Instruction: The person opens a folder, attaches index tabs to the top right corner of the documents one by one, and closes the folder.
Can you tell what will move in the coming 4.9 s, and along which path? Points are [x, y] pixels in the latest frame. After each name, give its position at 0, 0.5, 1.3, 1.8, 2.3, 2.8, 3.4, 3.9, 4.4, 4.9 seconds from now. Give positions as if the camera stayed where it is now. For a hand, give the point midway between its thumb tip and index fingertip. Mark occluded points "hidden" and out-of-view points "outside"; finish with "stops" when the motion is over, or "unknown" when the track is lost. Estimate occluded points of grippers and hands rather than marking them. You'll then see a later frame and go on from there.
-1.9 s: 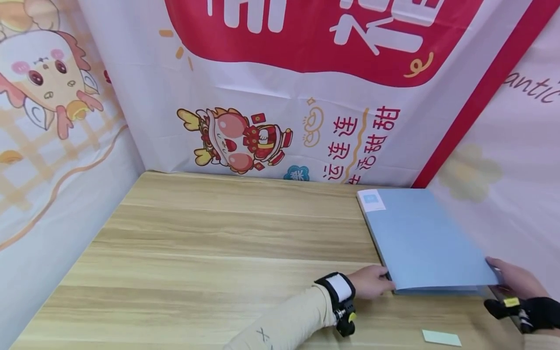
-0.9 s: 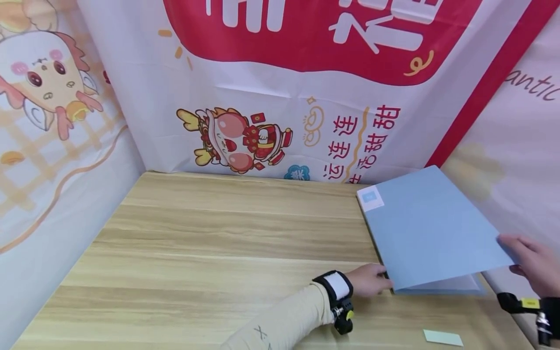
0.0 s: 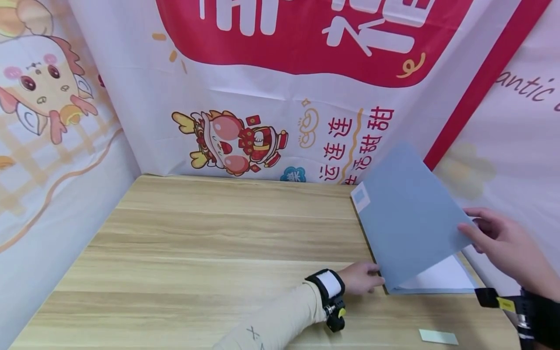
light blue folder with clipped documents: [411, 224] [397, 225] [380, 239] [377, 237] [354, 242] [320, 244] [301, 245] [302, 246] [290, 245] [302, 246]
left hand: [378, 273] [372, 271] [298, 227] [243, 200] [227, 199] [223, 195] [233, 227] [230, 227] [221, 226] [219, 226]
right hand: [450, 220] [417, 219] [352, 221] [296, 239] [253, 274] [222, 291] [211, 298] [249, 271] [296, 255] [331, 246]

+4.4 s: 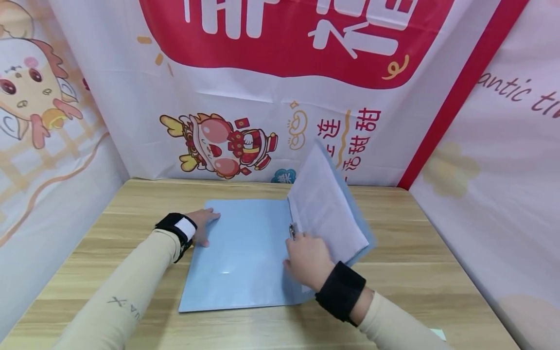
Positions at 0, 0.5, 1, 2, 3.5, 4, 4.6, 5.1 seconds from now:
light blue folder with clipped documents: [280, 247] [292, 247] [284, 249] [281, 247] [275, 244] [273, 244] [275, 243] [278, 242]
left hand: [211, 229] [209, 229] [207, 229] [209, 227] [206, 221] [215, 211] [237, 206] [261, 244]
right hand: [285, 256] [320, 247] [344, 245] [342, 252] [337, 250] [335, 249] [331, 248] [350, 265]

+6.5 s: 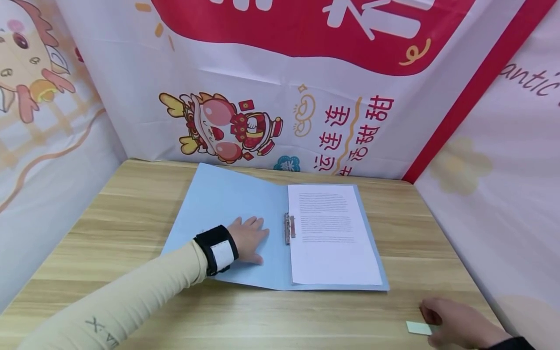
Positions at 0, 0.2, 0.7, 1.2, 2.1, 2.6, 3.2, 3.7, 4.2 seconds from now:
pale green index tab pad: [421, 329] [421, 329] [420, 327] [409, 316] [371, 274] [348, 252] [333, 258] [324, 252] [316, 247]
right hand: [423, 331] [425, 333] [425, 333] [415, 323] [372, 287] [344, 265] [325, 258] [315, 253] [311, 248]

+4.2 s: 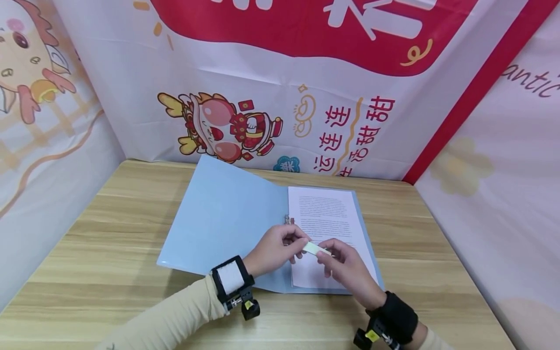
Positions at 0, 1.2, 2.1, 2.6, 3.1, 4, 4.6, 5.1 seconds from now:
left hand: [305, 243] [299, 241] [300, 241] [302, 241] [298, 239] [301, 254] [300, 257] [299, 258]
right hand: [311, 250] [314, 251] [320, 248] [319, 244] [318, 245] [320, 244] [326, 242] [334, 240]

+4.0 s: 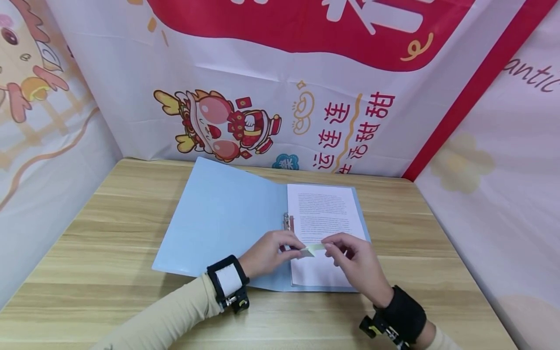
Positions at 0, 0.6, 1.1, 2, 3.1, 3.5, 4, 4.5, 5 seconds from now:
pale green index tab pad: [307, 252] [307, 255] [307, 255] [309, 256] [324, 294] [319, 305] [317, 309] [317, 311] [308, 312]
single pale green index tab: [317, 247] [323, 247] [327, 246] [336, 243] [342, 241] [343, 240] [344, 239] [350, 233] [358, 219]
left hand: [300, 253] [299, 256] [299, 257] [299, 258] [307, 292] [303, 301] [304, 310] [307, 313] [320, 286]
right hand: [320, 243] [326, 240] [334, 239] [343, 237] [350, 235] [351, 234] [352, 234] [358, 227] [366, 213]

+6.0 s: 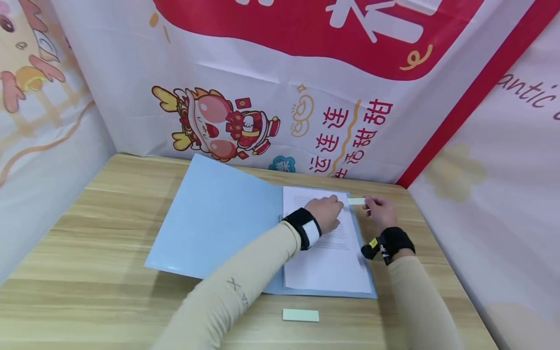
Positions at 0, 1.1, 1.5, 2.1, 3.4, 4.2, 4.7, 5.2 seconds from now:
single pale green index tab: [356, 201] [350, 203] [350, 205] [350, 203] [344, 207] stops
left hand: [335, 215] [327, 233] [329, 233] [328, 234] [330, 231] stops
right hand: [361, 198] [354, 202] [354, 202] [353, 203] [348, 207] stops

